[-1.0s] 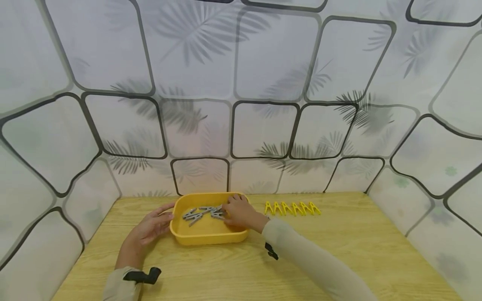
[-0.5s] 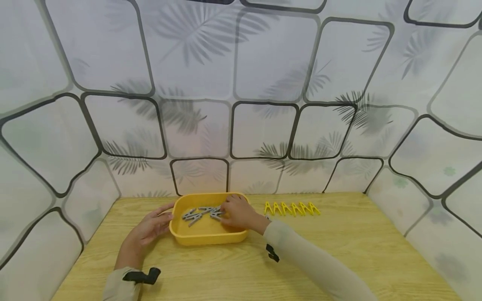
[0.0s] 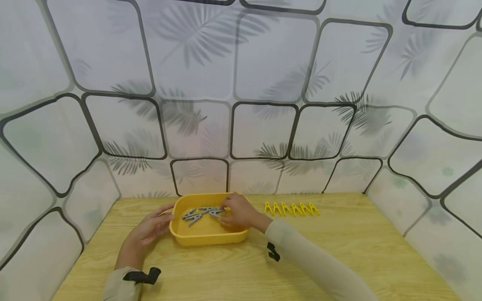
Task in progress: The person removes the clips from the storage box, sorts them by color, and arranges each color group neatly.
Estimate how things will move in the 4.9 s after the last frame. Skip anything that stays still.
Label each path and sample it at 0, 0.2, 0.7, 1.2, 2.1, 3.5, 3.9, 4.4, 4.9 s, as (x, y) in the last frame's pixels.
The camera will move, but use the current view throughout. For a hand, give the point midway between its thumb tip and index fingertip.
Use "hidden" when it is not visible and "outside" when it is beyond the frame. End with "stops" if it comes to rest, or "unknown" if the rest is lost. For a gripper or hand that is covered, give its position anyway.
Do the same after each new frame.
gray clothespin: (215, 214) (216, 214) (221, 208) (236, 203) (281, 208) (280, 220) stops
right hand: (220, 215) (221, 214) (225, 209) (241, 207) (284, 212) (283, 224) (281, 226) stops

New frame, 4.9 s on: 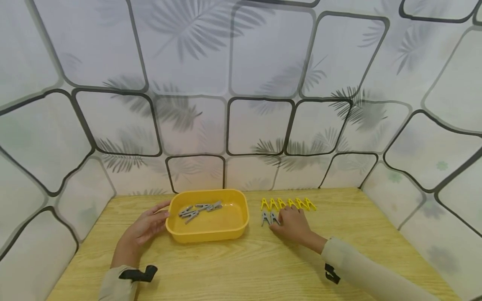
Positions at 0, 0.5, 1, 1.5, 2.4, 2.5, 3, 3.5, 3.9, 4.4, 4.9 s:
right hand: (276, 226) (276, 225) (274, 222) (262, 209) (223, 207) (221, 207) (219, 207) (220, 208) (220, 207) (221, 209) (219, 214)

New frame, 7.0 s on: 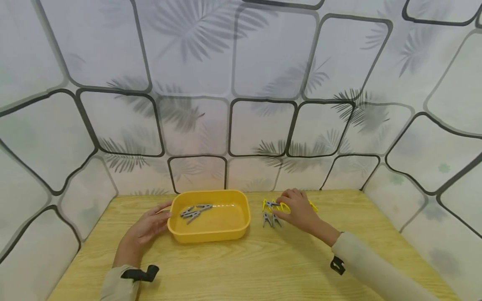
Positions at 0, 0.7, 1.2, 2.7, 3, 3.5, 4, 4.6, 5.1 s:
gray clothespin: (272, 205) (291, 215) (289, 219) (285, 218) stops
right hand: (274, 210) (293, 218) (291, 222) (287, 225) (287, 225) (284, 221) (263, 213) (225, 209) (204, 215)

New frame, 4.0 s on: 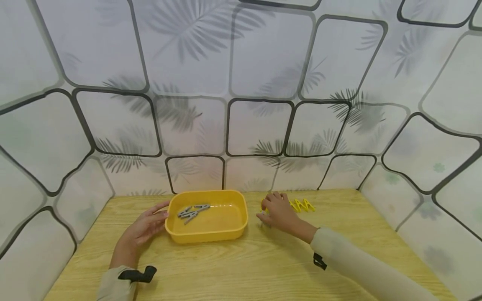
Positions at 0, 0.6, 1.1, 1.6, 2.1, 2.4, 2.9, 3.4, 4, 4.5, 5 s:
gray clothespin: (191, 217) (191, 217) (191, 217) (191, 217) hidden hidden hidden hidden (200, 210) (211, 210) (232, 203)
right hand: (261, 213) (222, 209) (202, 215) (187, 220) (183, 221) (183, 221) (189, 220) (190, 219) (200, 213) (212, 211) (234, 203)

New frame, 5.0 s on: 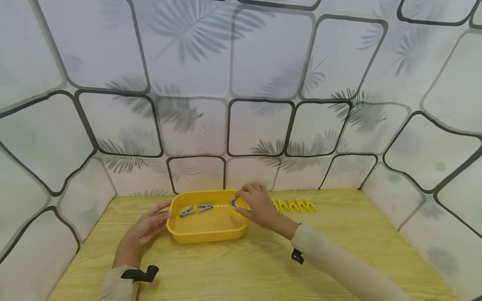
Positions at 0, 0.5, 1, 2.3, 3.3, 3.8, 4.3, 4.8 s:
gray clothespin: (233, 203) (270, 199) (292, 206) (297, 216) (292, 216) stops
right hand: (235, 203) (271, 202) (293, 208) (300, 224) (293, 222) (285, 211) (249, 196) (208, 200)

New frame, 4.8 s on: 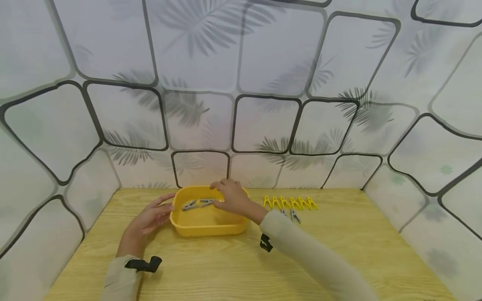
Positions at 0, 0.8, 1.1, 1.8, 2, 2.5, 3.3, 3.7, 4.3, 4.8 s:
gray clothespin: (189, 206) (189, 206) (189, 206) (190, 207) (190, 208) (191, 207) (212, 198) (243, 194) (285, 199) (303, 206)
right hand: (212, 195) (192, 204) (190, 205) (194, 209) (194, 209) (194, 208) (218, 200) (248, 197) (289, 201) (305, 209)

